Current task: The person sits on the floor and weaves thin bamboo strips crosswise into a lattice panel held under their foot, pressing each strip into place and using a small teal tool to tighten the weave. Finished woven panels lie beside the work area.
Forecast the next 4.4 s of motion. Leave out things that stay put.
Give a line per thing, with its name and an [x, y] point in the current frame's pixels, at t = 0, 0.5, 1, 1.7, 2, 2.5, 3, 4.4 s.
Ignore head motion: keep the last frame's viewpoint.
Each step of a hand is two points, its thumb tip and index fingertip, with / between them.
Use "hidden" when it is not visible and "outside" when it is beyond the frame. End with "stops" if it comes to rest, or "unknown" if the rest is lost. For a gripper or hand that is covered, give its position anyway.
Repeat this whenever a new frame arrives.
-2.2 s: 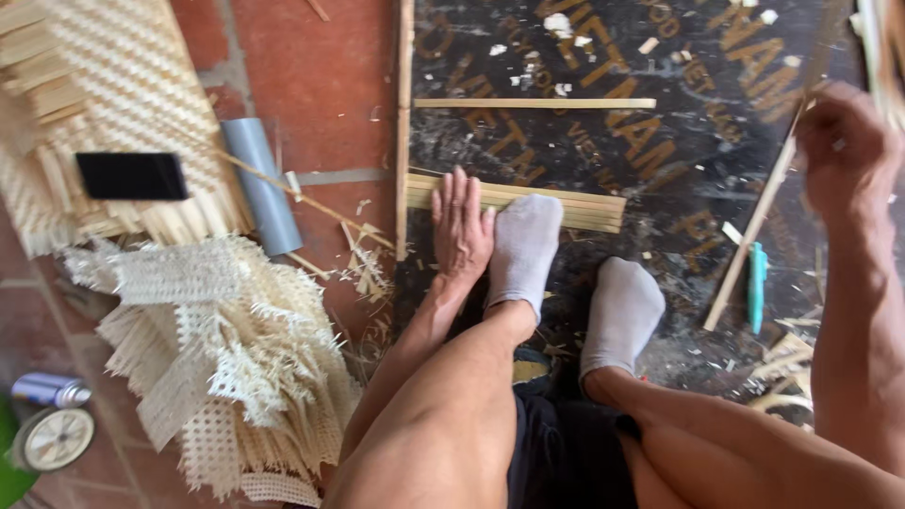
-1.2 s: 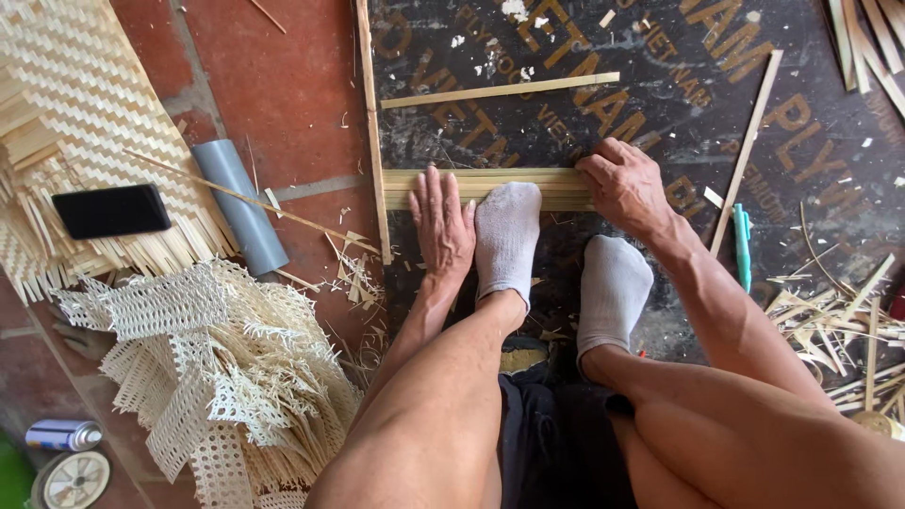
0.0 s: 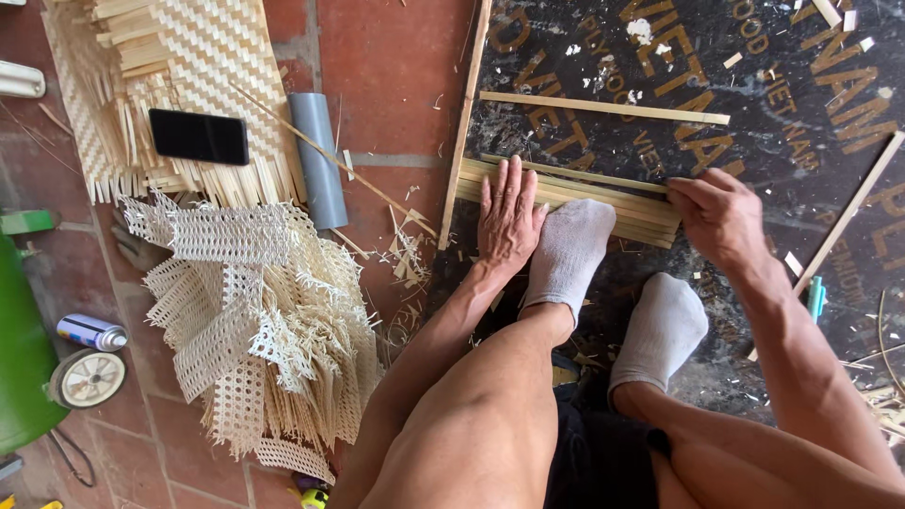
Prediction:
thin bamboo strip: hidden outside outside outside outside [657, 151] [568, 164] [565, 179]
left hand: [547, 209]/[531, 169] [545, 211]/[530, 172] [539, 210]/[524, 171] [527, 216]/[515, 177] [536, 211]/[517, 174] [547, 199]/[526, 163] stops
right hand: [671, 192]/[669, 184] [648, 200]/[642, 189] [654, 211]/[653, 195] [743, 241]/[738, 210] outside [803, 183]/[801, 183] [674, 184]/[671, 175] outside

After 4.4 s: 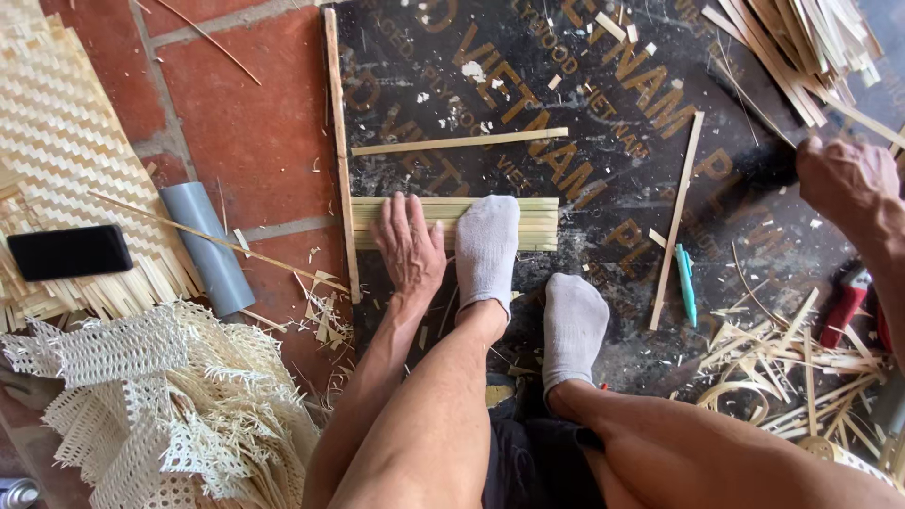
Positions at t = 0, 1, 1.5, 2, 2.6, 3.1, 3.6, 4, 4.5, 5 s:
thin bamboo strip: [754, 105] [436, 180] [456, 195] [454, 190] [454, 190] [454, 190] [454, 190] hidden hidden hidden
thin bamboo strip: hidden hidden hidden hidden hidden hidden [514, 160] [460, 170] [455, 182] [449, 184]
left hand: [440, 222]/[410, 193] [442, 215]/[408, 185] [439, 225]/[407, 193] [436, 219]/[417, 193] [439, 212]/[416, 185] [444, 208]/[416, 179] [449, 202]/[417, 173] [451, 204]/[418, 175] [447, 210]/[415, 178] [445, 216]/[411, 183]
right hand: [817, 162]/[821, 166] [500, 173]/[495, 170] [546, 199]/[545, 194] [801, 96]/[800, 104] [769, 95]/[778, 114] [761, 101]/[767, 104] [607, 164]/[601, 158] [532, 168]/[524, 166] [541, 184]/[539, 176] [540, 185]/[541, 178]

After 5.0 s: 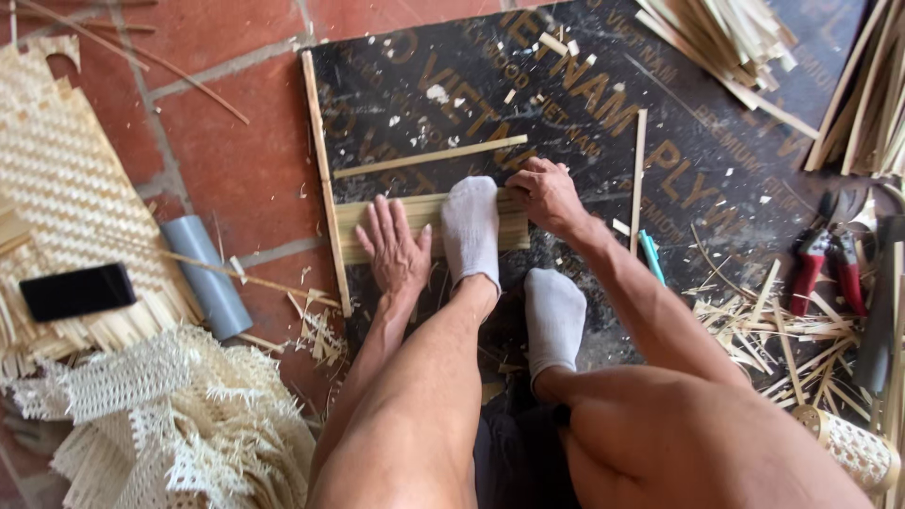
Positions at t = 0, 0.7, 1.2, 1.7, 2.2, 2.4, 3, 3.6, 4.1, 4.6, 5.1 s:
thin bamboo strip: hidden [667, 51] [527, 83] [435, 177] [429, 195] [428, 195] [428, 200] hidden hidden hidden hidden
thin bamboo strip: hidden hidden hidden hidden hidden hidden [708, 76] [449, 165] [429, 178] stops
pale flat bamboo slat: [430, 156] [430, 156] [425, 103] stops
left hand: [427, 229]/[393, 201] [433, 211]/[404, 185] [438, 162]/[419, 130] [427, 215]/[388, 189] [419, 217]/[382, 193] [420, 219]/[383, 195] [415, 219]/[378, 196] [424, 204]/[385, 180] [428, 207]/[389, 183] [423, 215]/[399, 191] [421, 210]/[391, 187]
right hand: [510, 190]/[509, 183] [709, 104]/[726, 108] [622, 128]/[615, 122] [515, 158]/[501, 151] [511, 180]/[508, 177] [503, 183]/[500, 181] [777, 126]/[786, 127] [540, 154]/[520, 148] [507, 164]/[494, 162] [530, 152]/[525, 149] [697, 61]/[711, 73]

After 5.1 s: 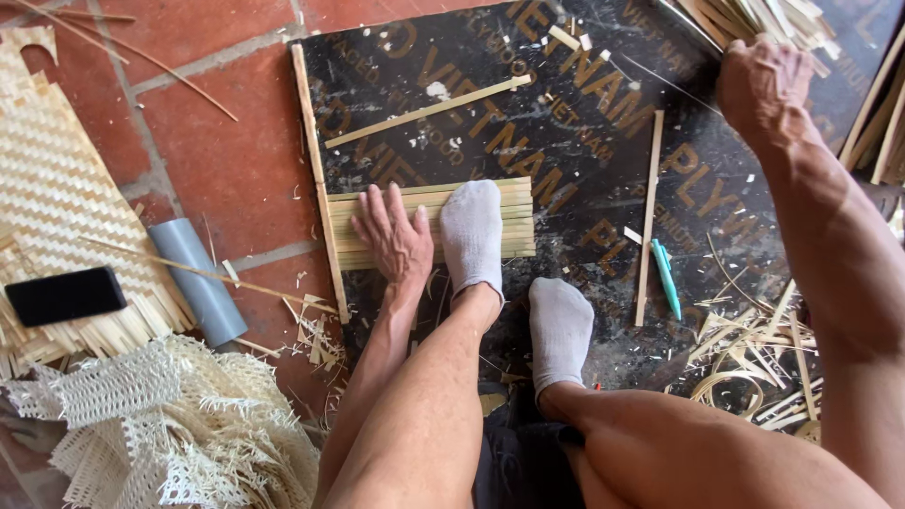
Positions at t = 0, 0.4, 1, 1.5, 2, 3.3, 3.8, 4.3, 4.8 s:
thin bamboo strip: [693, 25] [527, 101] [468, 158] [423, 171] stops
left hand: [421, 210]/[389, 186] [426, 201]/[391, 177] [427, 198]/[387, 175] [427, 199]/[388, 175] [426, 199]/[386, 175] [422, 196]/[383, 165] [424, 202]/[389, 175] [429, 200]/[387, 174] [433, 196]/[391, 169]
right hand: [723, 55]/[738, 68] [640, 107]/[631, 107] [569, 138]/[562, 127] [522, 152]/[518, 154] [509, 160]/[508, 157] [503, 197]/[501, 158] [629, 97]/[629, 67] [780, 48]/[776, 64] [703, 110]/[712, 98]

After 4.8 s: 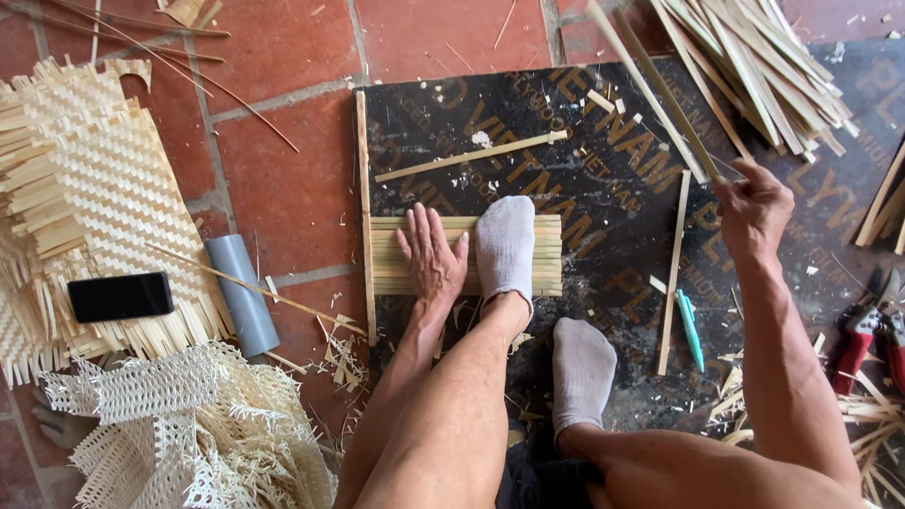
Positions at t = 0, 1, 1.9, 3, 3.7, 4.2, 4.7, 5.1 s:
thin bamboo strip: [665, 92] [464, 192] [469, 199] [467, 200] stops
thin bamboo strip: [643, 88] [621, 139] [621, 139] [621, 139] [621, 139] [621, 139] [621, 139] [652, 130]
right hand: [725, 177]/[734, 166] [545, 177]/[537, 177] [550, 194]/[556, 185] [544, 190]/[529, 192] [543, 187]/[525, 190] [538, 185]/[516, 184] [534, 205]/[528, 201] [656, 148]/[680, 143]

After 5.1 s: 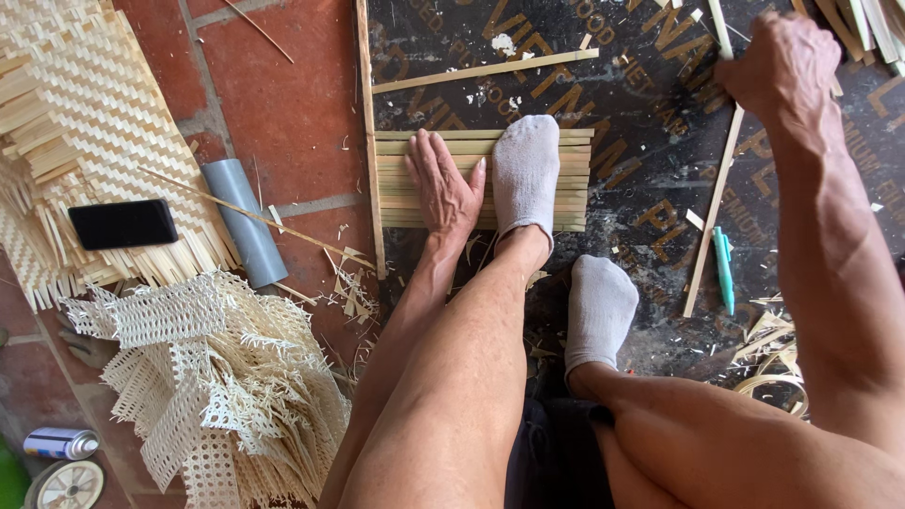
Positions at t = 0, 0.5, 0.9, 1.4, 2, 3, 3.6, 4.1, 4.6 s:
thin bamboo strip: [721, 28] [640, 16] [501, 108] [485, 110] [477, 123] [482, 124] hidden hidden hidden
thin bamboo strip: hidden hidden hidden hidden hidden outside [477, 111] [479, 121] [480, 119]
left hand: [482, 162]/[431, 134] [481, 156]/[433, 125] [482, 153]/[432, 124] [484, 153]/[438, 118] [483, 160]/[435, 125] [480, 156]/[439, 123] [483, 152]/[438, 115] [482, 158]/[436, 122] [479, 171]/[441, 127]
right hand: [716, 59]/[748, 51] [689, 65]/[678, 70] [591, 96]/[587, 91] [565, 97]/[559, 90] [560, 109]/[562, 103] [779, 47]/[774, 42] [560, 100]/[548, 97] [574, 115]/[564, 100] [560, 158]/[574, 114]

